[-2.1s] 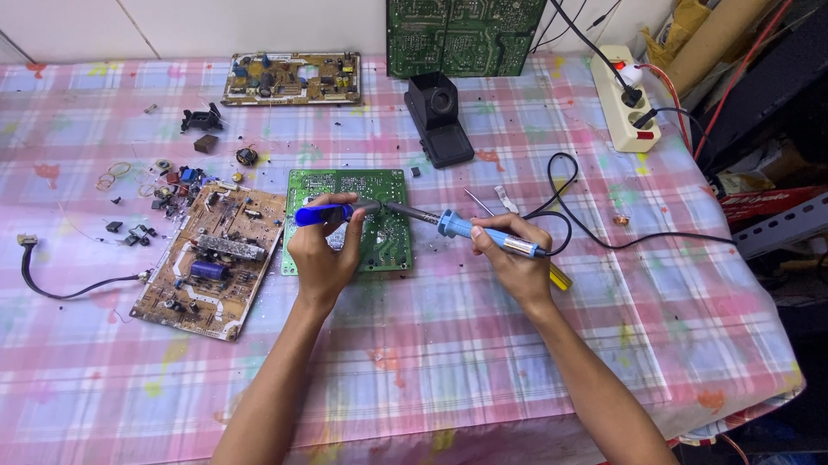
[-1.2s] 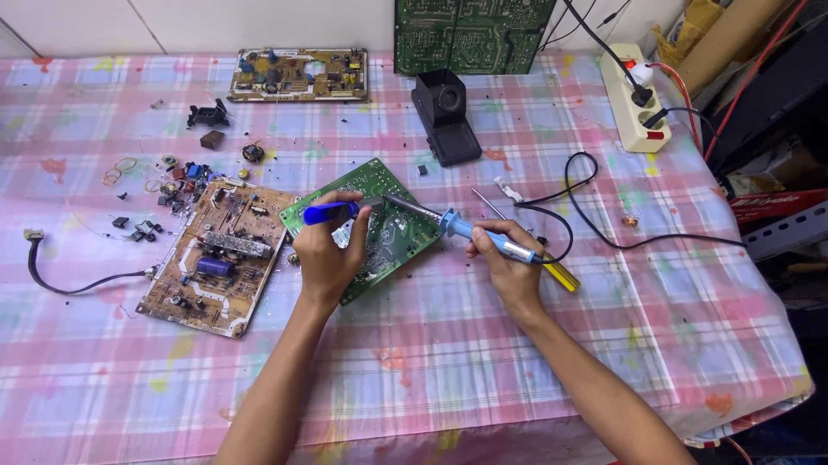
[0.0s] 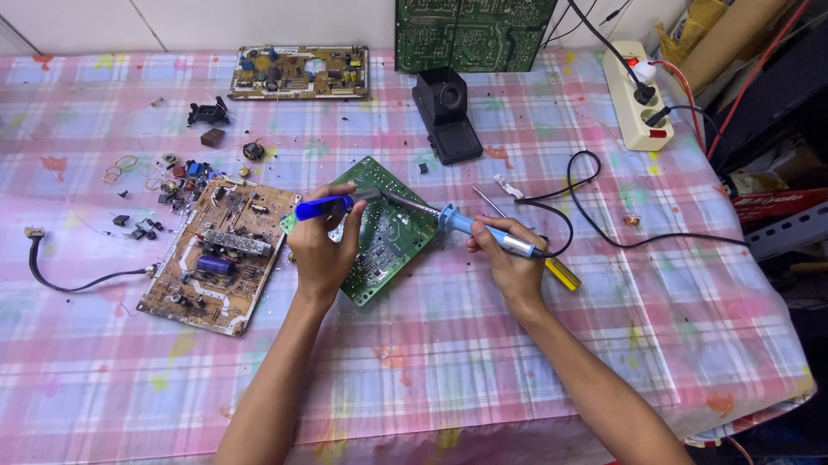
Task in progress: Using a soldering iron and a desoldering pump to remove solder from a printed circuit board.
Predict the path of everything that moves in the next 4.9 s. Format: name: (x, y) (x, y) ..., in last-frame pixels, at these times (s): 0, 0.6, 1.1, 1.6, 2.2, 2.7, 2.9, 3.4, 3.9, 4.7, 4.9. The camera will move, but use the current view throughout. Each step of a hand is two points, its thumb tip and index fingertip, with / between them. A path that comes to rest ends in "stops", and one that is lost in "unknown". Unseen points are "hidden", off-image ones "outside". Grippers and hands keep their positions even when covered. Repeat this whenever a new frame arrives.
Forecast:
light blue soldering iron: (462, 223) (470, 223) (473, 222) (480, 218) (495, 207) (477, 218) stops
blue and grey desoldering pump: (340, 204) (351, 207) (353, 209) (353, 210) (343, 149) (257, 197) (256, 219) (251, 221) (261, 234) (309, 211) (311, 211)
left hand: (363, 199)/(346, 190) (374, 207)/(358, 196) (375, 209)/(359, 198) (374, 209)/(358, 198) (359, 144)/(351, 144) (307, 190)/(263, 189) (313, 211)/(265, 220) (267, 209)/(243, 234) (284, 222)/(259, 246) (322, 206)/(299, 187) (321, 203)/(300, 185)
right hand: (472, 222)/(476, 216) (487, 218)/(486, 219) (492, 215)/(490, 219) (499, 211)/(498, 217) (517, 204)/(517, 207) (498, 213)/(497, 215) (499, 212)/(497, 214) (499, 211)/(499, 214) (500, 212)/(498, 216) (496, 211)/(499, 209) (494, 210)/(497, 208)

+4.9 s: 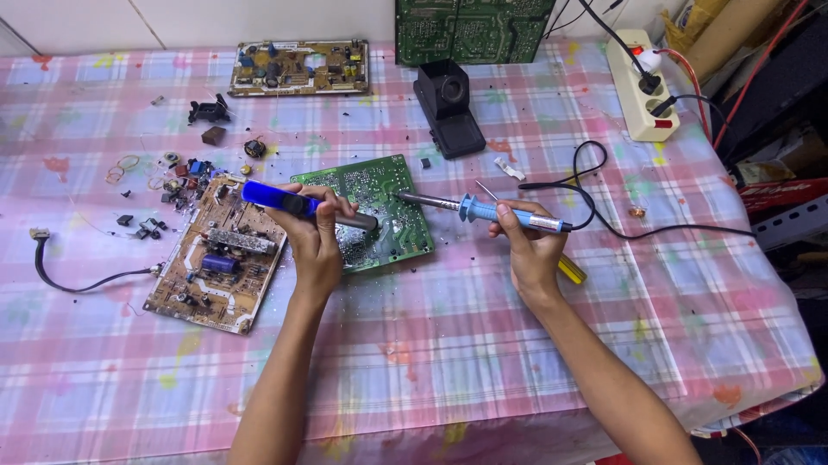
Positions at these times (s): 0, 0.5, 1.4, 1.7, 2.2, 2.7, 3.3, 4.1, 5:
light blue soldering iron: (480, 211) (480, 209) (476, 211) (476, 211) (483, 206) (482, 207) (478, 211) (477, 213) (427, 143)
blue and grey desoldering pump: (314, 208) (312, 211) (273, 204) (269, 219) (251, 221) (284, 198) (317, 202) stops
left hand: (324, 200)/(303, 182) (325, 203)/(300, 185) (269, 187)/(249, 179) (180, 223)/(256, 228) (209, 205)/(239, 211) (270, 185)/(257, 162) (325, 198)/(309, 178) stops
right hand: (499, 204)/(501, 202) (498, 203)/(499, 200) (495, 205)/(496, 202) (494, 204)/(495, 202) (506, 202)/(506, 199) (502, 201)/(503, 198) (495, 204)/(496, 202) (496, 203)/(495, 203) (419, 139)/(419, 126)

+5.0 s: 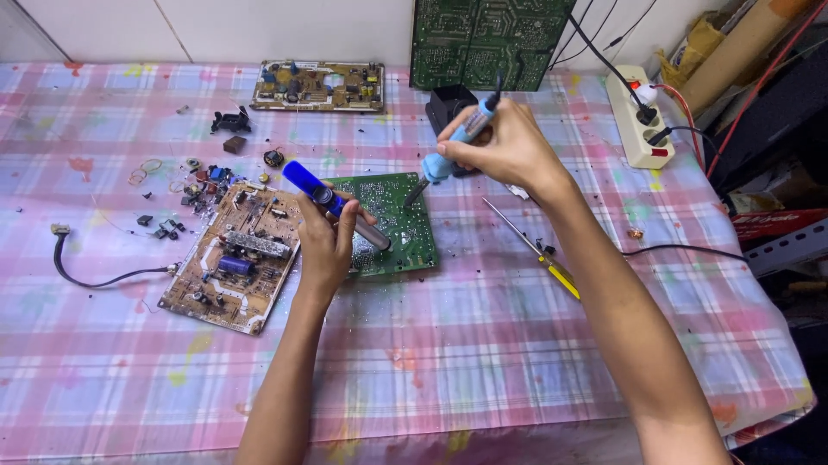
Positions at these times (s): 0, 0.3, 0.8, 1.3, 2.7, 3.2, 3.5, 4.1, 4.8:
light blue soldering iron: (448, 156) (435, 151) (433, 149) (430, 140) (478, 179) (537, 191) (536, 195) (488, 206) (500, 202)
blue and grey desoldering pump: (340, 209) (341, 208) (339, 208) (339, 211) (358, 206) (405, 173) (395, 148) (350, 198) (364, 202)
left hand: (352, 199)/(334, 187) (352, 201)/(338, 193) (348, 202)/(335, 193) (352, 206)/(336, 193) (371, 209)/(353, 192) (425, 183)/(406, 165) (410, 157)/(397, 125) (367, 197)/(345, 182) (377, 200)/(360, 190)
right hand: (441, 152)/(441, 141) (434, 145)/(436, 133) (429, 141)/(434, 132) (420, 128)/(437, 137) (490, 164)/(493, 163) (558, 186)/(561, 192) (557, 185)/(560, 191) (507, 198)/(510, 200) (519, 193)/(523, 194)

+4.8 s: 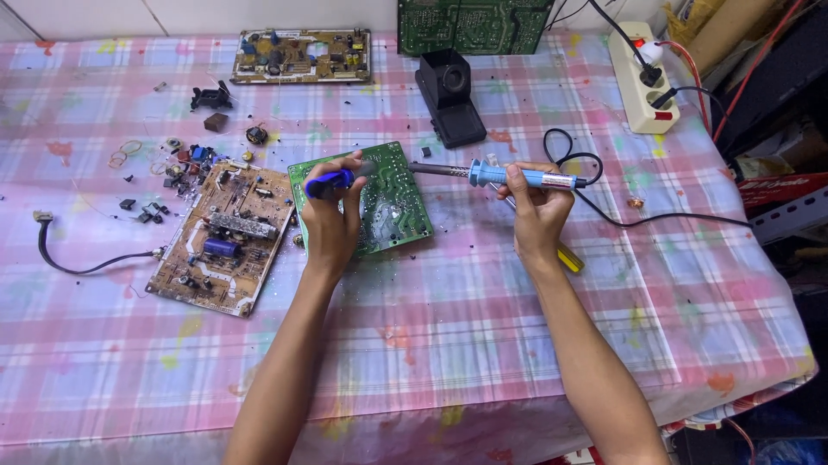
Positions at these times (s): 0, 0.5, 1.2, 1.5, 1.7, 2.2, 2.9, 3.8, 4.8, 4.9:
light blue soldering iron: (490, 174) (490, 174) (490, 175) (489, 175) (491, 175) (483, 179) (482, 181) (482, 182) (478, 185) (475, 188)
left hand: (359, 175)/(339, 166) (365, 180)/(349, 166) (375, 184)/(360, 170) (375, 183)/(359, 170) (369, 183)/(353, 169) (353, 180)/(334, 163) (353, 179)/(333, 162) (361, 184)/(342, 167) stops
right hand: (510, 164)/(515, 164) (511, 164)/(515, 164) (510, 163)/(515, 164) (510, 164)/(515, 164) (512, 164)/(516, 164) (502, 168)/(507, 170) (502, 170)/(505, 170) (502, 172)/(505, 173) (497, 174)/(501, 177) (493, 178)/(498, 181)

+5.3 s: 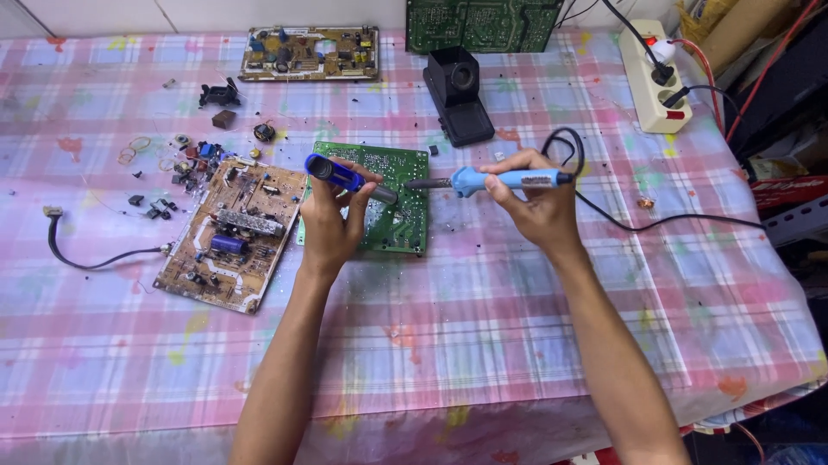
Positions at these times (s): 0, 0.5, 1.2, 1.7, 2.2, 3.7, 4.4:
light blue soldering iron: (479, 181) (441, 133) (460, 160) (488, 173) (490, 178) stops
right hand: (479, 178)/(487, 173) (432, 118)/(436, 123) (462, 154)/(467, 148) (510, 158)/(512, 162) (513, 164)/(516, 168) (509, 164)/(515, 168) (516, 163)/(518, 174)

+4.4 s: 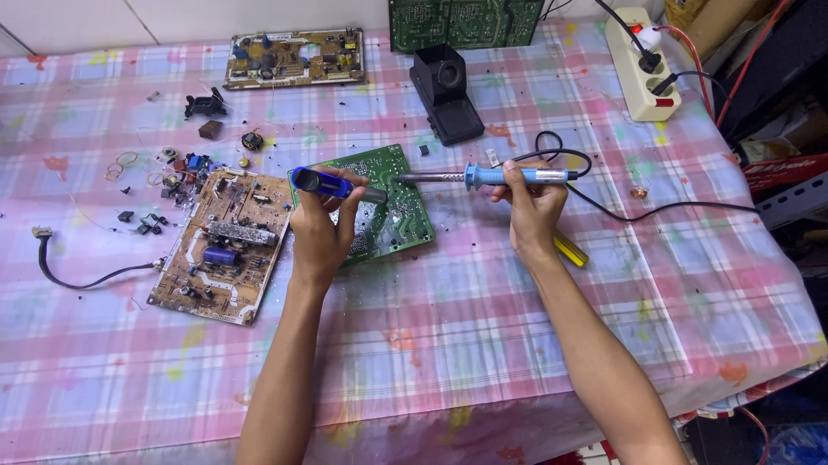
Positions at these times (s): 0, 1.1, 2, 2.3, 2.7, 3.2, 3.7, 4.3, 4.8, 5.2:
light blue soldering iron: (486, 176) (471, 183) stops
blue and grey desoldering pump: (342, 187) (329, 192) (296, 214) (297, 219) (283, 206) (276, 188) (294, 175) (323, 178) stops
left hand: (361, 188)/(338, 174) (352, 190)/(322, 173) (329, 196)/(289, 210) (342, 206)/(301, 207) (300, 200)/(287, 218) (299, 179)/(256, 162) (311, 175)/(287, 161) (337, 180)/(311, 166) stops
right hand: (507, 160)/(509, 170) (491, 174)/(494, 173) stops

